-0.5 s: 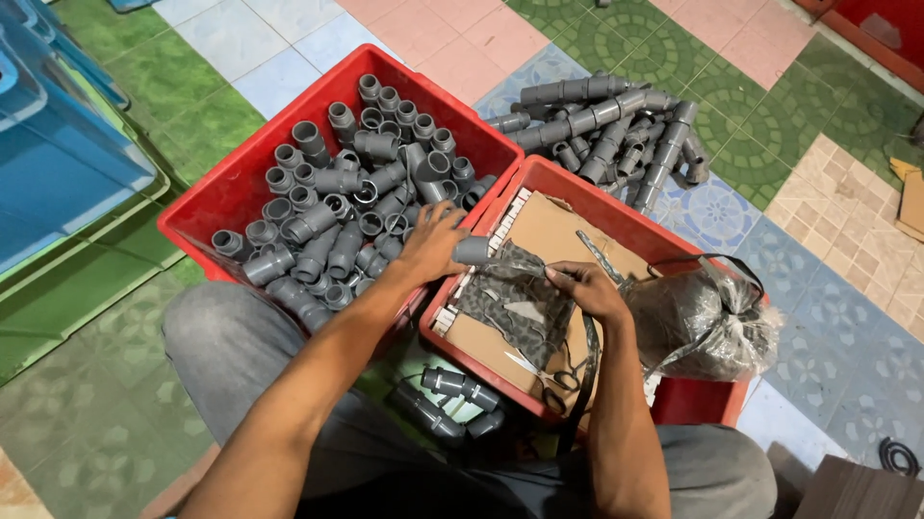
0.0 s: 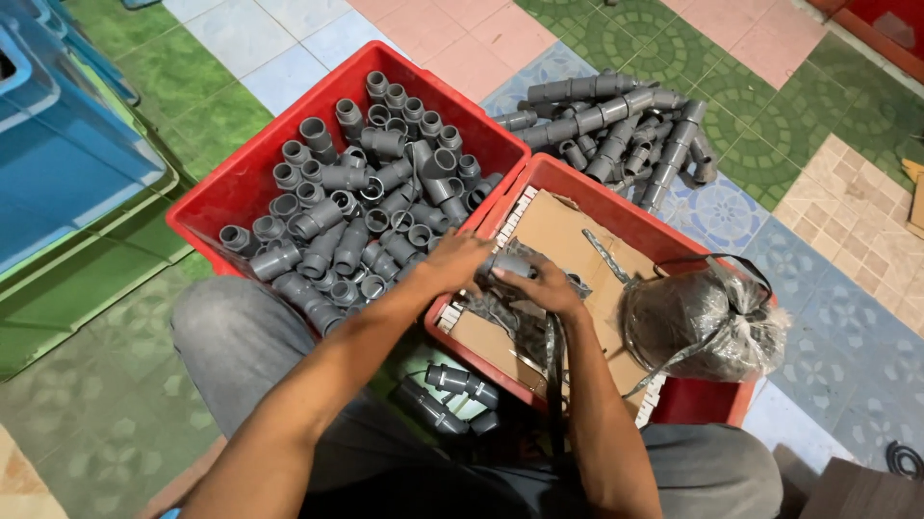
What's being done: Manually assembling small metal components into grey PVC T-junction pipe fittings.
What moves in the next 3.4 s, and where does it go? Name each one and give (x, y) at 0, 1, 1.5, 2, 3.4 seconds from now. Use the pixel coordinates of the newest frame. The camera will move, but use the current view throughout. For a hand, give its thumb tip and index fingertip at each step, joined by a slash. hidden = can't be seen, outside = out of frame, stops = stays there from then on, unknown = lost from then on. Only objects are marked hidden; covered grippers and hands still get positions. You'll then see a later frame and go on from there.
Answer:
grey PVC pipe fitting: (510, 267) (457, 381) (457, 381) (457, 381) hidden
long black rubber strip: (554, 360) (472, 259) (492, 260) (544, 231) (478, 317)
left hand: (478, 299)/(494, 250) (491, 197)/(499, 203) (481, 186)/(488, 193) (526, 270)/(517, 269) (462, 270)/(462, 277)
right hand: (488, 281)/(502, 273) (455, 319)/(440, 313) (495, 263)/(489, 271) (579, 210)/(565, 210) (475, 303)/(471, 298)

